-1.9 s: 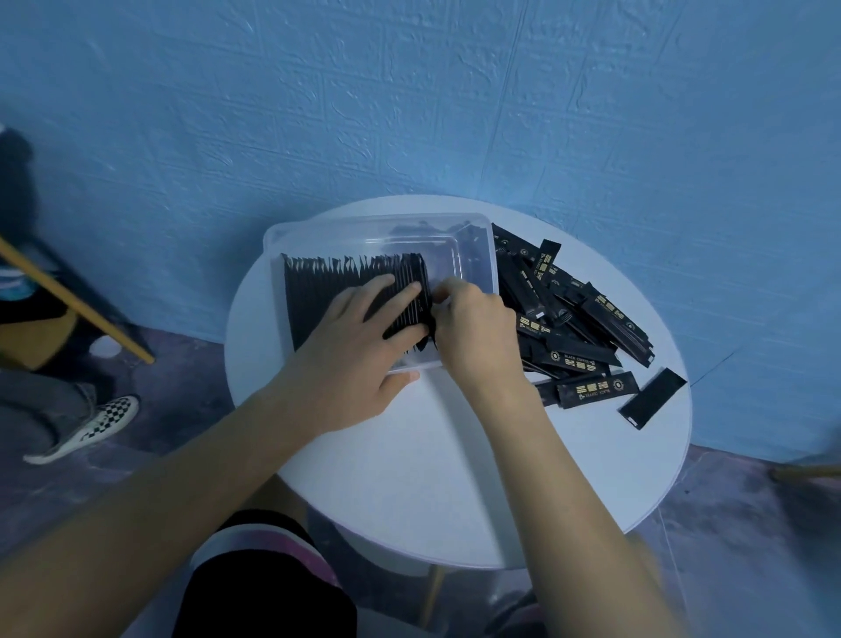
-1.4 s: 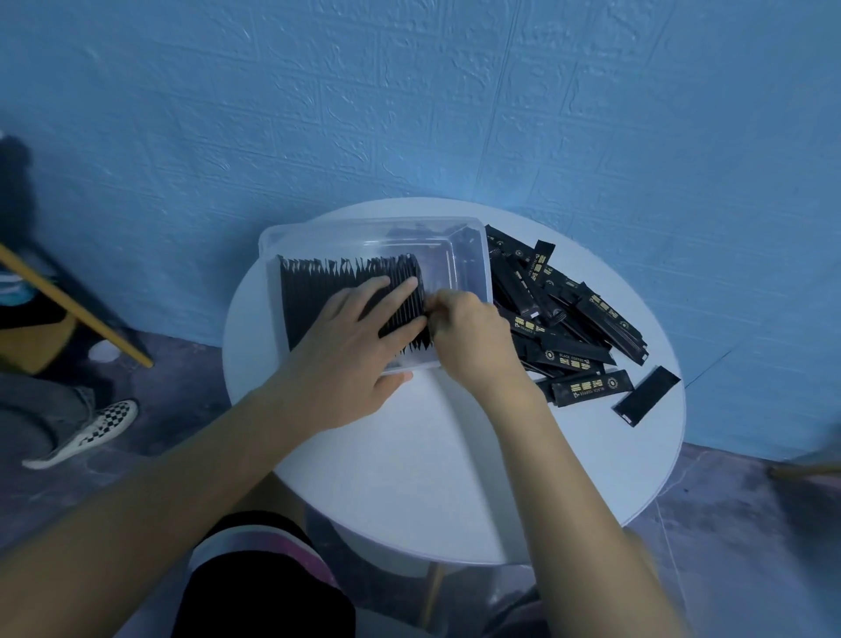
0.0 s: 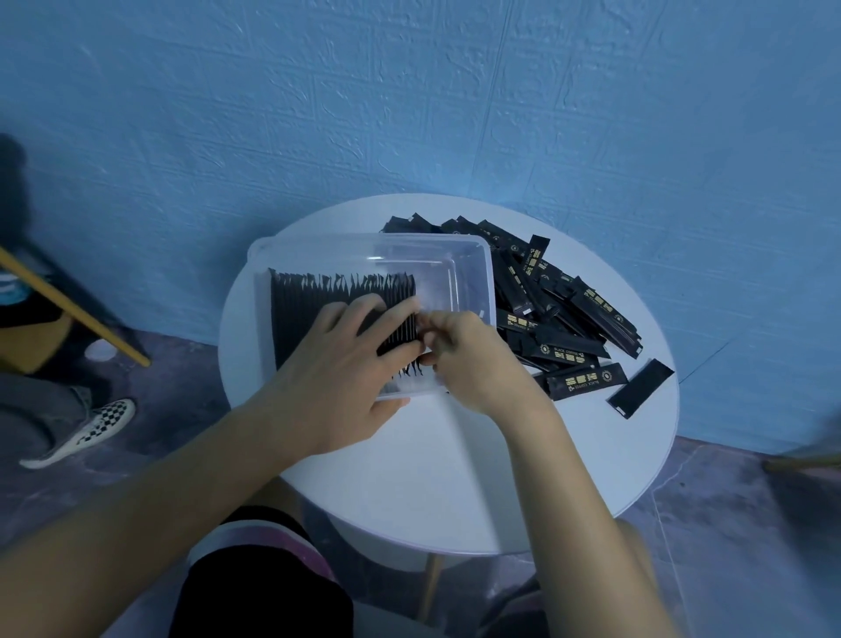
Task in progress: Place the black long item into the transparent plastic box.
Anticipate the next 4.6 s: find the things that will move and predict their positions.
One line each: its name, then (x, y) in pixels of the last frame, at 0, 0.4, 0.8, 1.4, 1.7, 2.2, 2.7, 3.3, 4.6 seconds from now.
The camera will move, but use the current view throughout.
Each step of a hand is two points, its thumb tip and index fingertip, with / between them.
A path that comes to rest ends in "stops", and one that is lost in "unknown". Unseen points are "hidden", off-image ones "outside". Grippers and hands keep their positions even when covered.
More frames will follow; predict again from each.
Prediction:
bunch of long black sachets: (583, 381) (583, 381) (562, 385) (568, 388) (567, 388) (564, 398) (587, 410) (537, 415) (519, 311)
right hand: (435, 336)/(405, 330) (450, 334)/(420, 332) (589, 366)/(568, 355) (607, 401)/(583, 373) (596, 414)/(580, 368) (572, 407)/(568, 395) (596, 419)/(592, 405) (532, 404)/(548, 412) (519, 329)/(537, 338)

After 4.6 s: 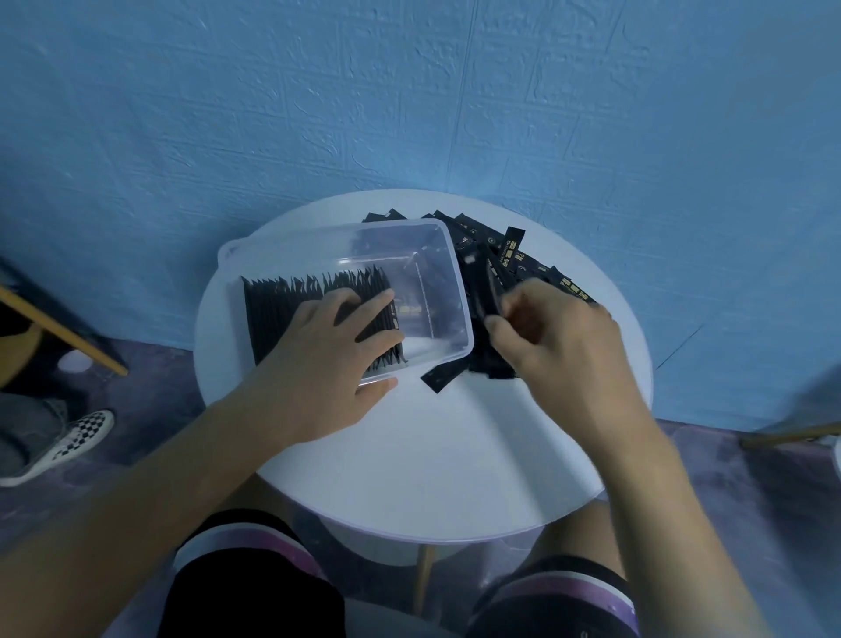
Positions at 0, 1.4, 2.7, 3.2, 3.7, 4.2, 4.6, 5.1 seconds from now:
bunch of long black sachets: (491, 300) (404, 311) hidden hidden hidden hidden hidden hidden
long black sachets with gold print: hidden (532, 371) (504, 367) (522, 336) (495, 267) (408, 296) (408, 304) (406, 304)
right hand: (493, 318)/(510, 326) (436, 335)/(399, 324) (511, 376)/(514, 375) (524, 337)/(530, 335) (492, 256)/(510, 271) (411, 307)/(427, 305) (421, 310)/(418, 309) (430, 312)/(402, 306)

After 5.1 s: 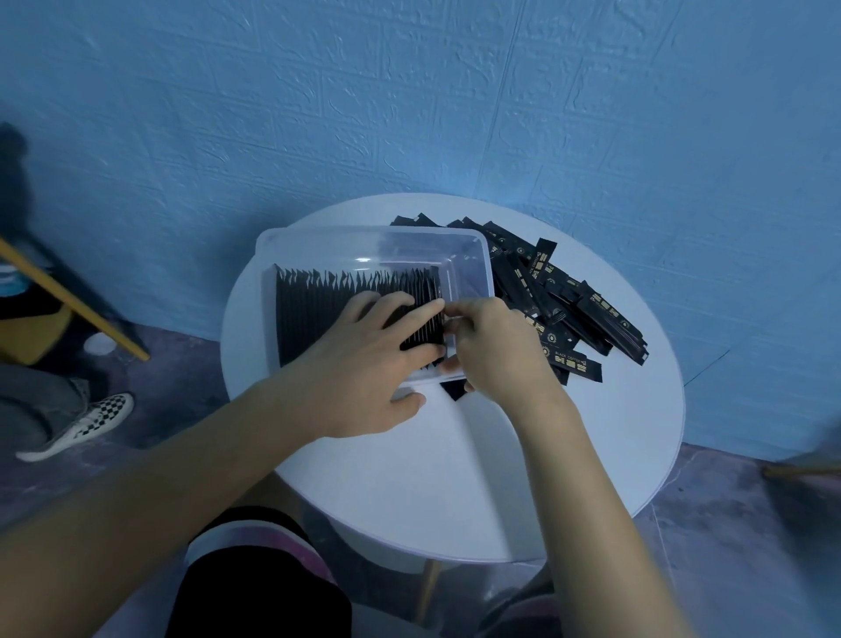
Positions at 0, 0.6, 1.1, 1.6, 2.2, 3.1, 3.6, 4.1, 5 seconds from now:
transparent plastic box: (376, 305) (363, 300) (355, 296) stops
bunch of long black sachets: (566, 362) (544, 358) (530, 356) (529, 360) (530, 340) (451, 261) (427, 288) (438, 296) (438, 308)
left hand: (414, 394)/(429, 352) (407, 378)/(420, 339) (401, 378)/(420, 335) (399, 379)/(418, 336) (400, 377)/(419, 335) (399, 380)/(414, 338) (395, 383)/(414, 342) (394, 383)/(413, 343) (394, 373)/(415, 347)
right hand: (459, 322)/(430, 314) (515, 323)/(486, 309) (544, 376)/(545, 350) (541, 368)/(535, 362) (548, 359)/(535, 336) (455, 274)/(464, 269) (436, 298)/(445, 286) (456, 318)/(443, 320) (455, 336)/(438, 336)

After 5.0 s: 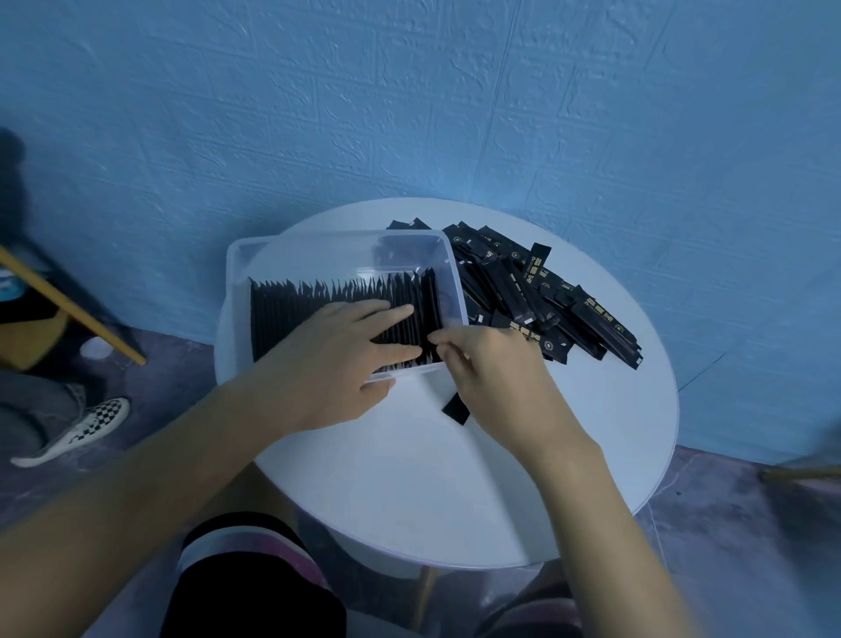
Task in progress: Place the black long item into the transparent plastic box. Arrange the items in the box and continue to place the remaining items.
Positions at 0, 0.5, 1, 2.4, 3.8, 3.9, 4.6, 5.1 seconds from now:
transparent plastic box: (347, 306) (353, 329) (362, 337) (361, 345) (358, 360) (357, 360) (362, 365) (343, 365)
bunch of long black sachets: (431, 313) (439, 336) hidden hidden hidden hidden hidden hidden
long black sachet: hidden hidden (508, 372) (430, 353) hidden hidden hidden hidden
left hand: (387, 378)/(409, 352) (393, 398)/(399, 366) (391, 441)/(406, 374) (419, 366)/(426, 376) (396, 433)/(394, 383) (397, 430)/(391, 387) (303, 380)/(303, 353) (248, 398)/(248, 322)
right hand: (448, 341)/(432, 340) (492, 356)/(474, 348) (517, 382)/(520, 368) (443, 338)/(447, 332) (408, 378)/(444, 402) (405, 375)/(446, 404) (461, 378)/(445, 354) (519, 408)/(477, 373)

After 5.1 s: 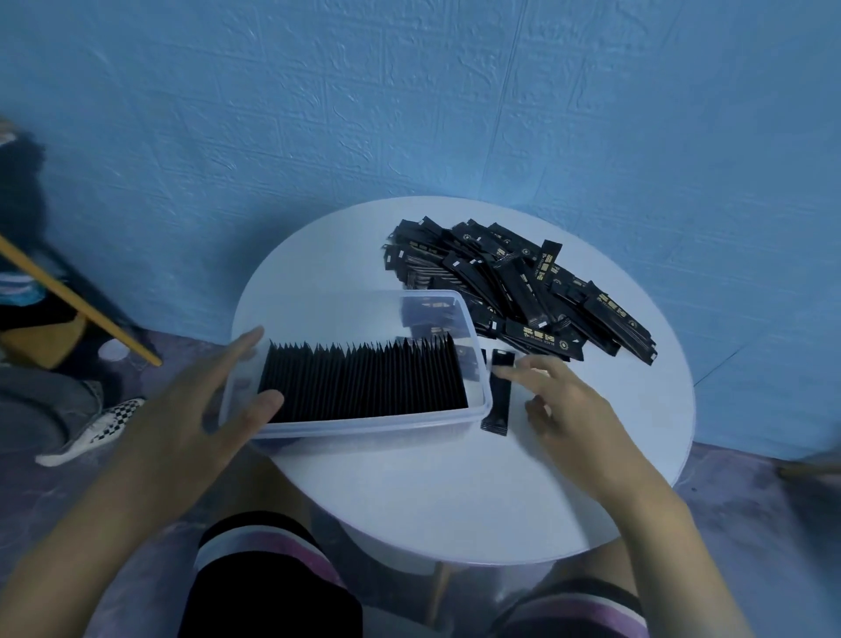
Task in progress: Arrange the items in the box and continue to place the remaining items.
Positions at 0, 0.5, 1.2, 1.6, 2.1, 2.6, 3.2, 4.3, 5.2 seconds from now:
transparent plastic box: (357, 364) (351, 367) (347, 368) (362, 363) (360, 357) (362, 355) (363, 355) (383, 361) (375, 360)
small bunch of black sachets: (498, 392) (514, 398) (503, 382) (524, 392) (532, 396) (535, 408) (571, 385) (289, 372) (279, 367)
left hand: (267, 398)/(263, 324) (272, 431)/(266, 342) (275, 432)/(263, 344) (291, 420)/(277, 337) (297, 407)/(277, 329) (300, 409)/(284, 332) (302, 407)/(283, 337) (308, 427)/(292, 385) (323, 419)/(299, 415)
right hand: (533, 406)/(490, 371) (508, 407)/(501, 397) (507, 391)/(487, 367) (518, 399)/(519, 388) (544, 385)/(533, 378) (510, 421)/(517, 386) (551, 372)/(569, 382) (290, 362)/(298, 365) (329, 341)/(317, 329)

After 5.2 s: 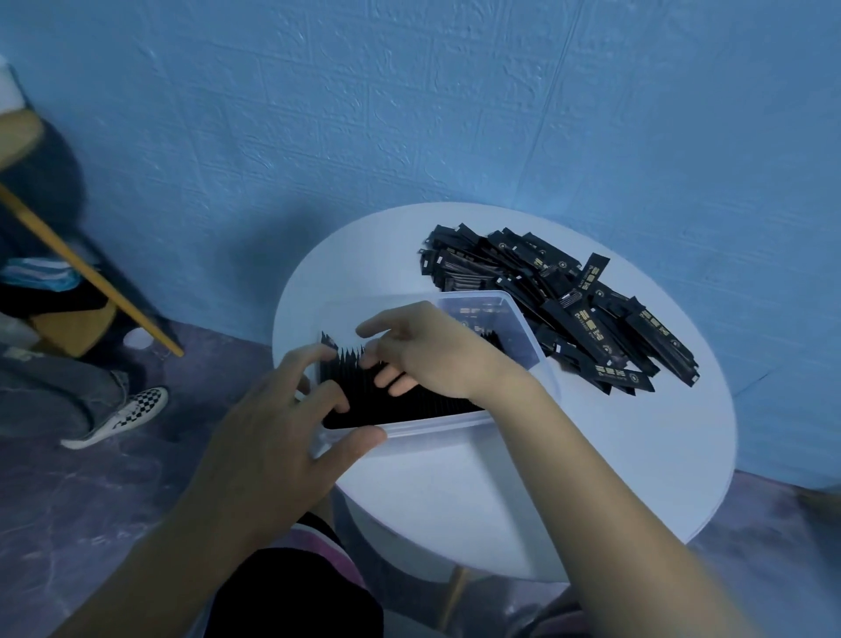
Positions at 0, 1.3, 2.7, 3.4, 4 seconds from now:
long black sachet: hidden (646, 401) (590, 380) (383, 328) (349, 351)
black sachet with gold lettering: hidden (571, 427) (626, 421) stops
right hand: (376, 344)/(362, 331) (553, 406)/(556, 405) (586, 380)/(587, 377) (380, 325)/(387, 323) (344, 349)/(363, 355)

